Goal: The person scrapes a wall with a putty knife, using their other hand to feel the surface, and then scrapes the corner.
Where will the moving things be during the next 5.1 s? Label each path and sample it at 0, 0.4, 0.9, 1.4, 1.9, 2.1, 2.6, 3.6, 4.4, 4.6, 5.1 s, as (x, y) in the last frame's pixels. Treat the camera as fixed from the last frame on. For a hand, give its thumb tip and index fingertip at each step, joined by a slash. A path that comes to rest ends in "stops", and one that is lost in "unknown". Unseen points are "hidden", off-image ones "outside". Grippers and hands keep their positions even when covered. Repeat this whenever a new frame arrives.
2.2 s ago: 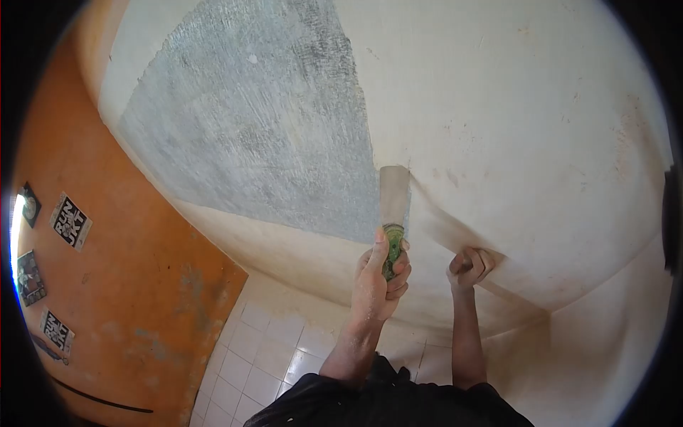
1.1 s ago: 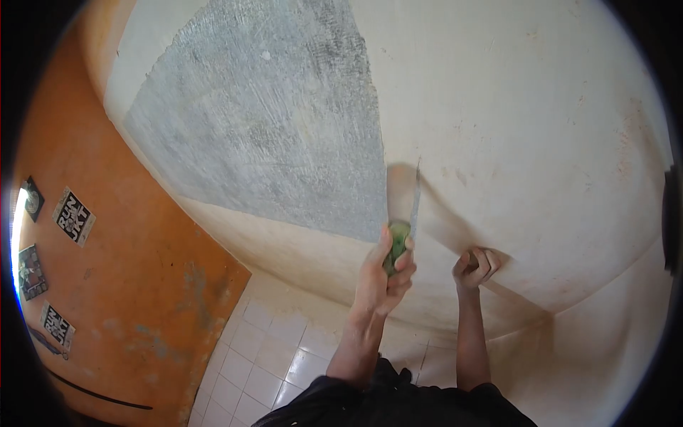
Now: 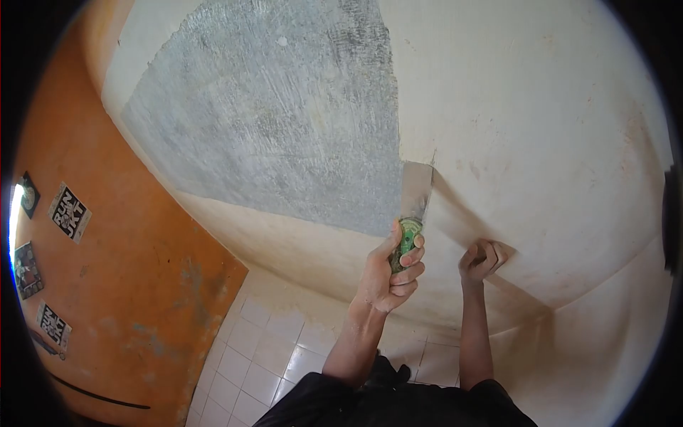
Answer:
putty knife with green handle: (412, 216) (402, 223) (407, 190) (392, 146) (396, 210) (398, 193) (385, 180) hidden (408, 227) (415, 215) (417, 192)
left hand: (393, 220)/(420, 238) (386, 230)/(410, 247) (388, 197)/(413, 215) (370, 157)/(405, 174) (375, 221)/(403, 238) (376, 199)/(405, 215) (363, 201)/(395, 213) unknown

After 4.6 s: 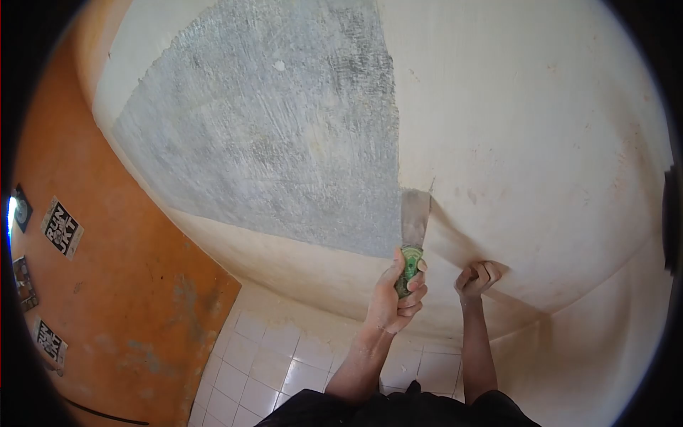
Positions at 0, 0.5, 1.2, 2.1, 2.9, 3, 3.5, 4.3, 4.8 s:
putty knife with green handle: (413, 241) (415, 219) (399, 239) (392, 243) (393, 214) (389, 243) (391, 204) (396, 243) (391, 242)
left hand: (394, 252)/(422, 268) (393, 235)/(425, 250) (384, 248)/(402, 263) (373, 251)/(391, 273) (372, 225)/(400, 250) (371, 240)/(395, 260) (364, 219)/(395, 242) (378, 250)/(404, 267) (374, 245)/(397, 267)

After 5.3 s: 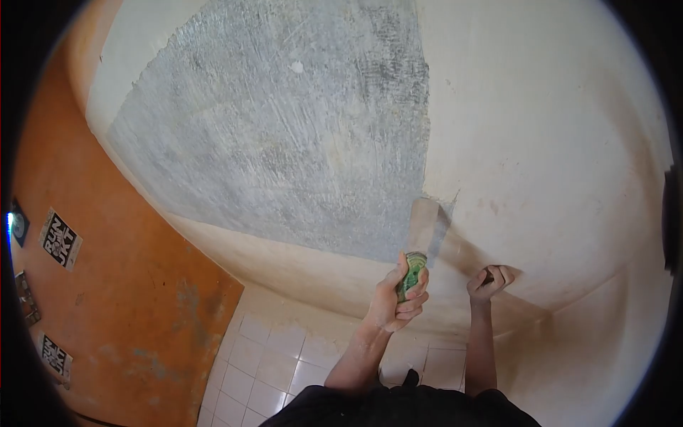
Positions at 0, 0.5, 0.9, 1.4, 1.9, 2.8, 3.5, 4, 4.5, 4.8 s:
putty knife with green handle: (417, 249) (421, 251) (430, 239) (426, 256) (428, 249) (433, 251) (437, 230) (435, 251) (438, 254) (440, 260)
left hand: (394, 256)/(420, 281) (400, 255)/(424, 280) (406, 241)/(433, 267) (409, 264)/(429, 279) (407, 255)/(431, 282) (412, 256)/(438, 283) (415, 240)/(446, 267) (414, 257)/(443, 281) (418, 260)/(443, 285) (421, 267)/(446, 291)

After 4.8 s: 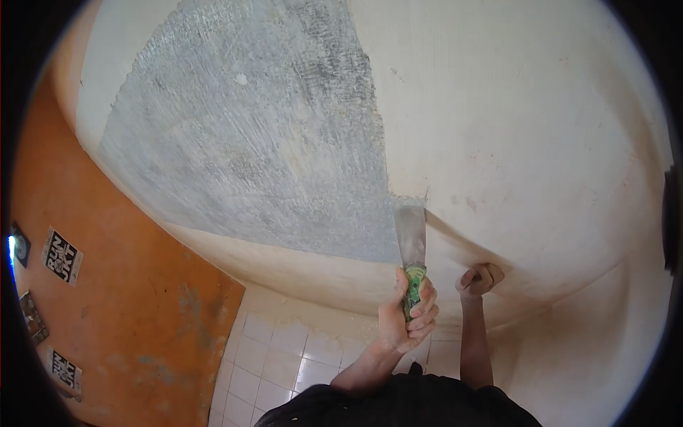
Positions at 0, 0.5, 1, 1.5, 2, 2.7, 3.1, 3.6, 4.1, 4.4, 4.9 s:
putty knife with green handle: (414, 263) (425, 257) (439, 267) (420, 259) (414, 255) (418, 252) (412, 251) (405, 249) (392, 246) (391, 254) (387, 251)
left hand: (395, 270)/(421, 295) (408, 268)/(434, 293) (422, 276)/(446, 303) (402, 268)/(431, 289) (395, 265)/(423, 287) (396, 261)/(427, 288) unknown

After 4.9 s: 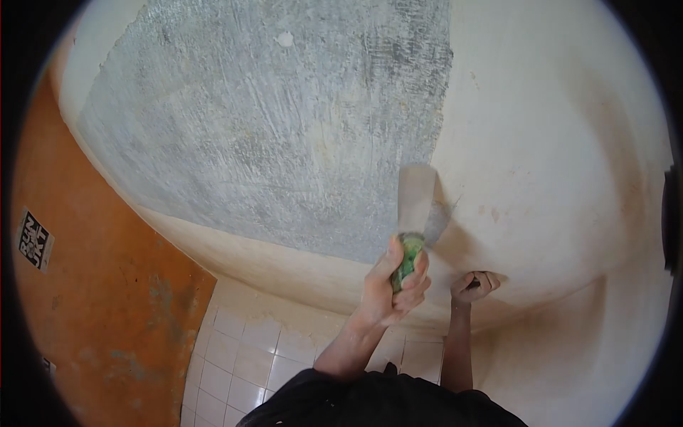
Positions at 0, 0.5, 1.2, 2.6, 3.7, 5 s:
putty knife with green handle: (409, 257) (405, 253) (404, 257) (425, 249) (426, 258) (436, 261)

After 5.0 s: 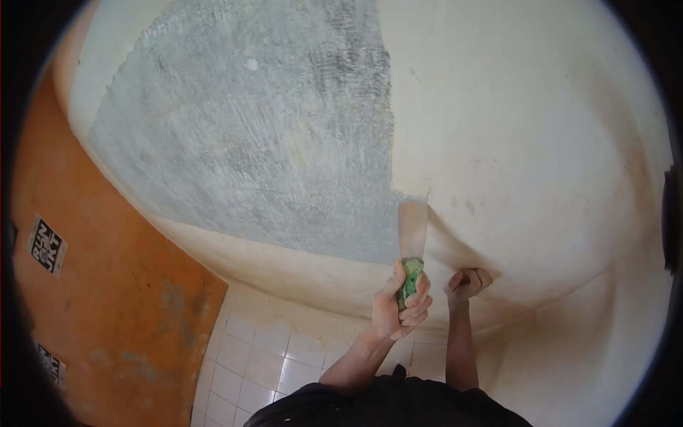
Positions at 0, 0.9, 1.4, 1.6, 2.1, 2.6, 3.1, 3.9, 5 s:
putty knife with green handle: (412, 254) (412, 246) (411, 248) (410, 250) (409, 249) (409, 238) (410, 247) (399, 248) (394, 246)
left hand: (391, 260)/(420, 287) (388, 253)/(418, 281) (391, 254)/(419, 282) (388, 259)/(418, 286) (387, 259)/(417, 284) (387, 248)/(417, 275) (390, 256)/(419, 282) (376, 257)/(409, 282) (372, 253)/(404, 281)

